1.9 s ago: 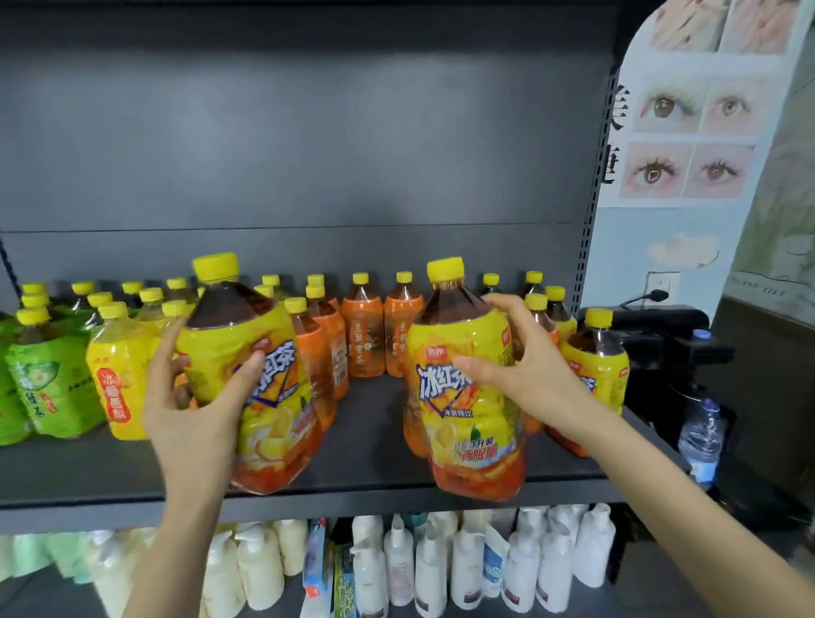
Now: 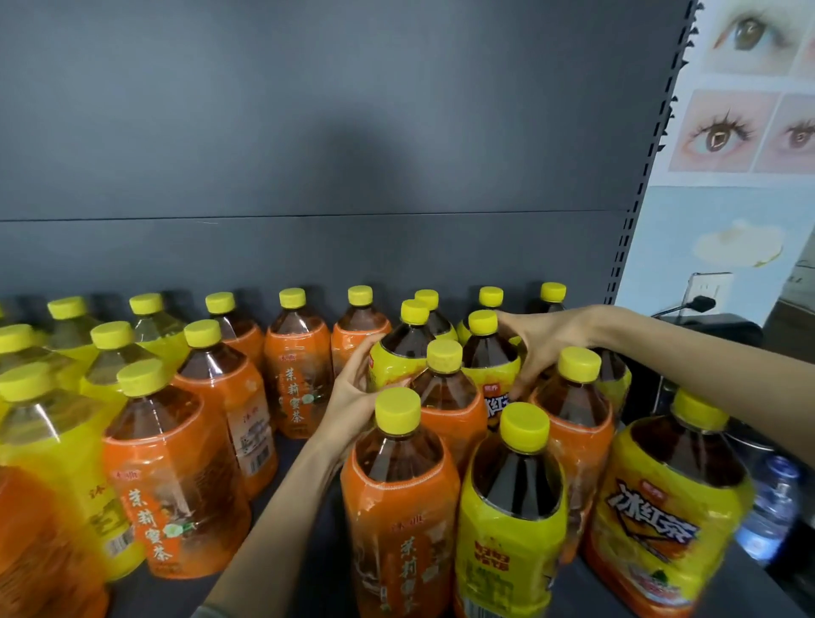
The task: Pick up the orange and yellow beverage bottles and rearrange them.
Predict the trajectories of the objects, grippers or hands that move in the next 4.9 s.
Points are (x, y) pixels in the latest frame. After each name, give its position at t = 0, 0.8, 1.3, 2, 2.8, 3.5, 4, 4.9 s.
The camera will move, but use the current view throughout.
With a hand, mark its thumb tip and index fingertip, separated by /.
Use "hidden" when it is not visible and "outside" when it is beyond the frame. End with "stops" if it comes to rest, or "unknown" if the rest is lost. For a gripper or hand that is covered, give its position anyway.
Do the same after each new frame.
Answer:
yellow-label iced tea bottle: (404, 367) (404, 400) stops
orange jasmine tea bottle: (400, 512) (400, 512) (402, 504) (211, 566) (122, 595) (80, 615) outside outside
orange jasmine tea bottle: (448, 414) (448, 414) (448, 414) (448, 414) (418, 459) (369, 462) (292, 418) (302, 365)
left hand: (403, 380)/(390, 340) (377, 385)/(355, 342) (436, 559)/(359, 439) (239, 606)/(149, 498) outside/(70, 505) outside/(60, 518) outside/(46, 525) outside/(106, 524)

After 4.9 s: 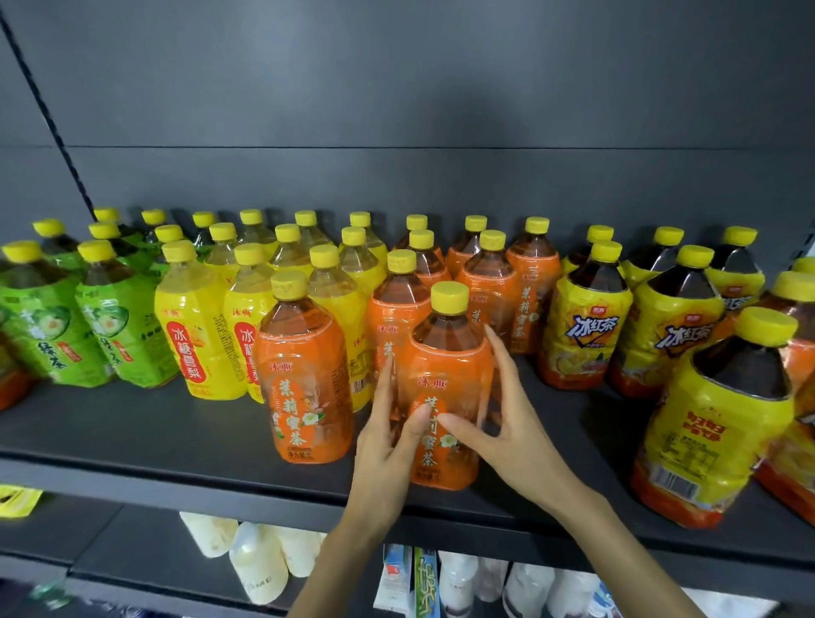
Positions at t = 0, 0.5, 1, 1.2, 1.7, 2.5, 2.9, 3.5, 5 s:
yellow-label iced tea bottle: (587, 321) (587, 321) (587, 321) (587, 321) (586, 315) (608, 315) (629, 315) stops
orange jasmine tea bottle: (443, 390) (477, 364) (476, 337) (477, 335) (503, 313) stops
orange jasmine tea bottle: (303, 372) (303, 372) (302, 369) (310, 372) (360, 381) (417, 384) (453, 384) (460, 386) (456, 380)
yellow-label iced tea bottle: (716, 420) (716, 420) (716, 420) (716, 420) (716, 420) (716, 420) (716, 420) (711, 424) outside
left hand: (436, 406)/(400, 349) (336, 404)/(240, 374) (354, 406)/(254, 365) (361, 409)/(261, 366) (413, 431)/(317, 369) (465, 449)/(377, 371) (498, 445)/(403, 366) (507, 436)/(410, 351) (507, 430)/(411, 348)
right hand: (440, 413)/(481, 328) (471, 390)/(519, 321) (470, 353)/(514, 310) (472, 351)/(514, 310) (551, 316)/(572, 281) (578, 322)/(604, 272) (603, 377)/(584, 353) (661, 446)/(790, 391) (765, 416)/outside

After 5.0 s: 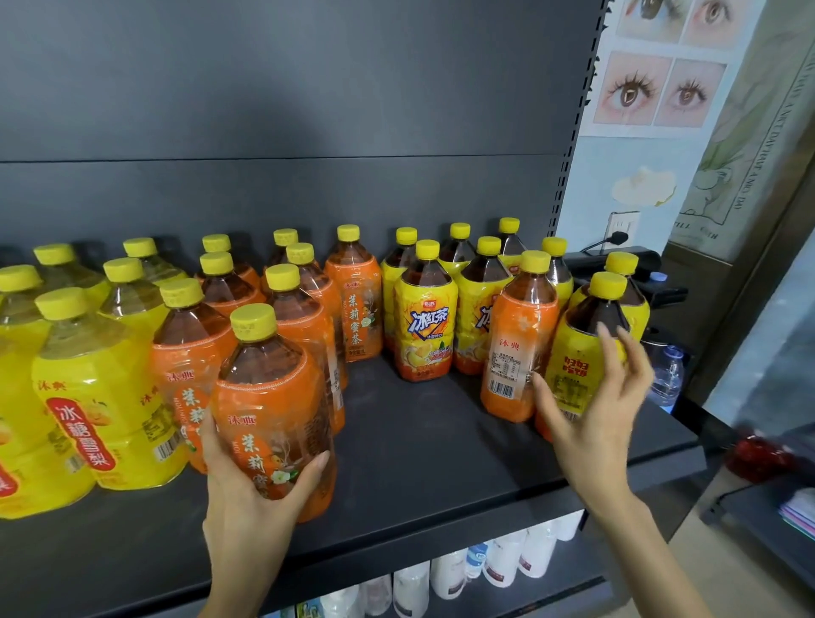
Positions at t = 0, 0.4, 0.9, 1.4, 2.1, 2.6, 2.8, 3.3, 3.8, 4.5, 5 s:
orange jasmine tea bottle: (273, 415) (273, 416) (273, 417) (272, 417) (270, 416) (269, 414) (269, 416) (274, 424) (317, 414) (377, 360) (378, 359)
orange jasmine tea bottle: (520, 340) (509, 341) (498, 340) (426, 359) (382, 341) (367, 328) (368, 327) (369, 324) (360, 283) stops
left hand: (333, 453)/(211, 394) (331, 457)/(210, 394) (331, 459)/(210, 395) (331, 458)/(213, 394) (332, 461)/(204, 398) (342, 453)/(201, 401) (335, 449)/(208, 401) (335, 456)/(201, 407) (306, 473)/(263, 412) (248, 398)/(182, 346) (251, 439)/(188, 388)
right hand: (534, 373)/(601, 324) (502, 305)/(537, 249) (501, 267)/(508, 246) (460, 315)/(453, 280) (373, 377)/(388, 310) (356, 361)/(368, 302) (357, 359)/(369, 301) (362, 363)/(371, 296) (311, 479)/(358, 364) (371, 396)/(414, 324) (378, 411)/(414, 342)

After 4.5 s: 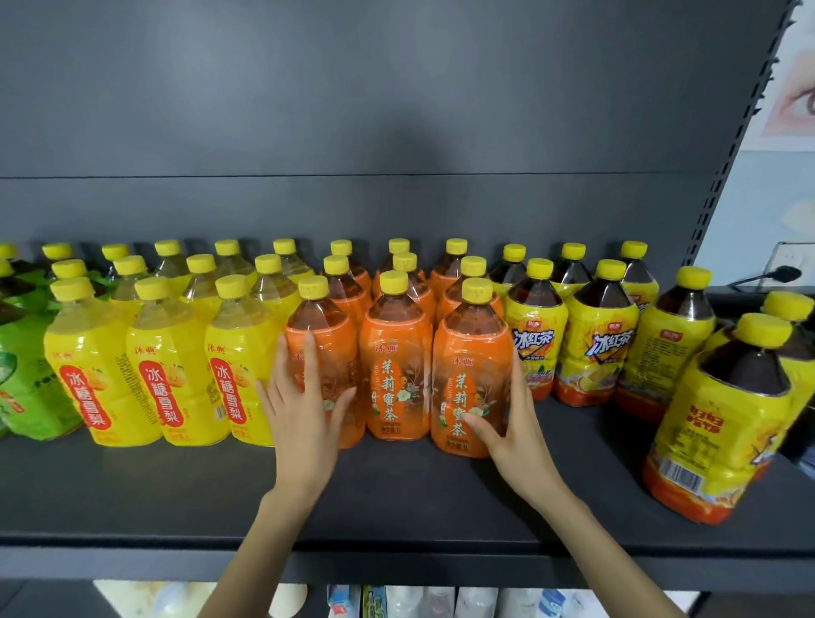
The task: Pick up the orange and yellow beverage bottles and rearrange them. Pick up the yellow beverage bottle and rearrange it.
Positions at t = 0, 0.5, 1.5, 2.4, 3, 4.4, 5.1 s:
yellow-label iced tea bottle: hidden outside outside outside outside (394, 506) (566, 374)
left hand: (350, 387)/(307, 332) (348, 423)/(306, 368) outside outside outside (316, 309)/(312, 257) (329, 306)/(327, 272)
right hand: (461, 407)/(513, 342) (465, 422)/(510, 361) (121, 535)/(201, 489) outside outside (310, 485)/(393, 427) (538, 350)/(586, 314)

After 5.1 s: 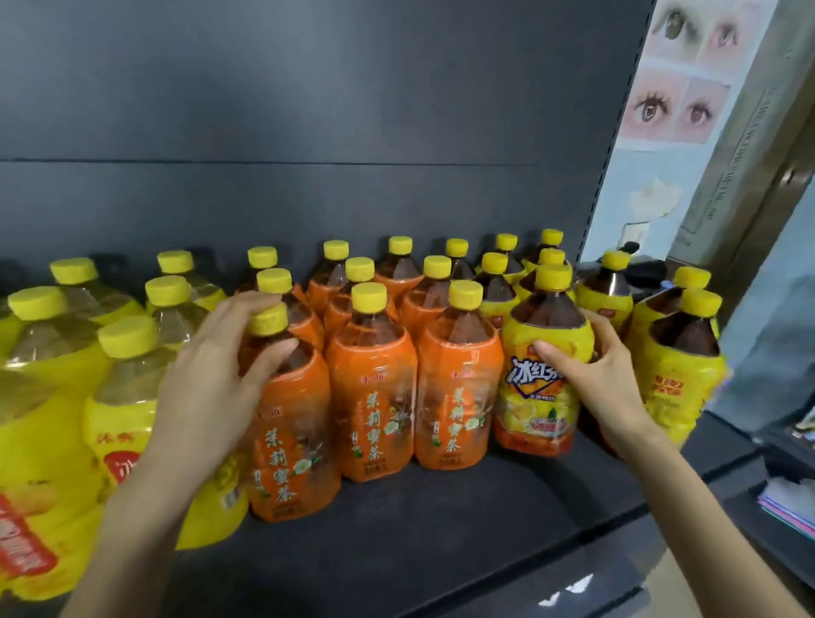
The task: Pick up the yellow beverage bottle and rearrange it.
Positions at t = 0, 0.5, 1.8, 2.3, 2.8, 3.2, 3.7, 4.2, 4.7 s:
yellow-label iced tea bottle: (675, 376) (675, 376) (675, 376) (619, 372) (610, 351) (664, 354) (730, 325) stops
yellow-label iced tea bottle: (662, 319) (662, 319) (662, 319) (662, 319) (662, 319) (662, 319) (684, 345) (694, 362) (686, 352)
yellow-label iced tea bottle: (605, 303) (605, 303) (605, 303) (605, 303) (605, 303) (605, 303) (600, 300) (609, 307) (585, 273)
yellow-label iced tea bottle: (542, 366) (521, 369) (520, 362) (518, 360) (519, 358) (511, 361) stops
left hand: (294, 341)/(279, 296) (332, 346)/(286, 310) (555, 313)/(529, 266) (553, 310)/(529, 263) (551, 311)/(529, 261) (657, 303)/(655, 252) (737, 323)/(708, 259) (753, 354)/(716, 283) (749, 328)/(680, 274)
right hand: (536, 350)/(562, 306) (527, 365)/(538, 314) (730, 368)/(735, 320) (607, 399)/(657, 324) (621, 371)/(629, 330) (729, 291)/(724, 275) (611, 274)/(594, 257) (611, 287)/(593, 263) (645, 279)/(623, 268)

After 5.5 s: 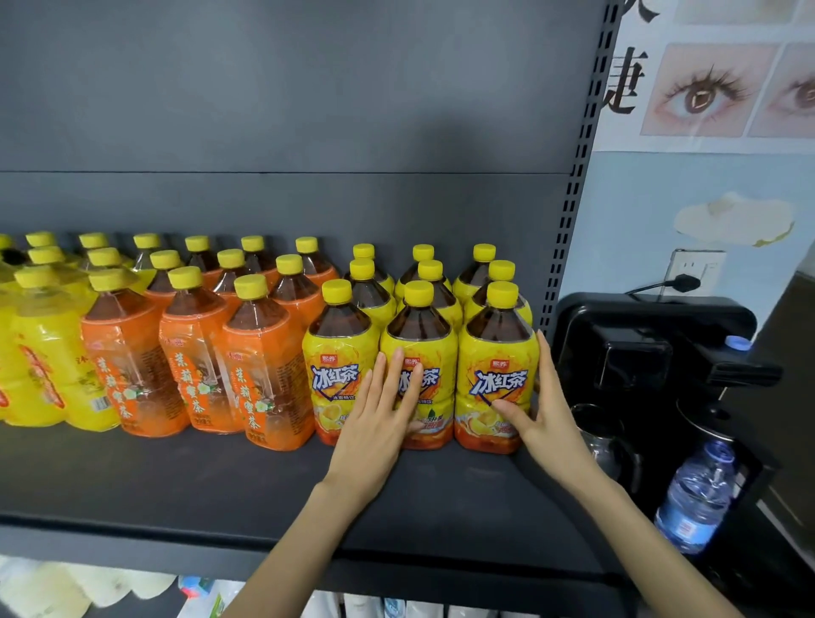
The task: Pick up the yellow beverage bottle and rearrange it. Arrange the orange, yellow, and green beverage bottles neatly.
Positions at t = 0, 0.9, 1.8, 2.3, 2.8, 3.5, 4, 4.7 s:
orange jasmine tea bottle: (267, 367) (267, 367) (267, 367) (267, 367) (264, 366) (282, 358) (271, 359) (271, 359)
left hand: (422, 416)/(412, 356) (372, 405)/(321, 356) (416, 392)/(353, 367) (190, 461)/(139, 401) (148, 406)/(74, 343) (183, 405)/(108, 345) (90, 293)/(59, 248) (181, 260)/(183, 247)
right hand: (489, 394)/(535, 327) (528, 323)/(492, 330) (460, 379)/(547, 340) (248, 421)/(281, 364) (230, 399)/(250, 303) (270, 394)/(310, 326) (249, 263)/(262, 228) (283, 271)/(296, 254)

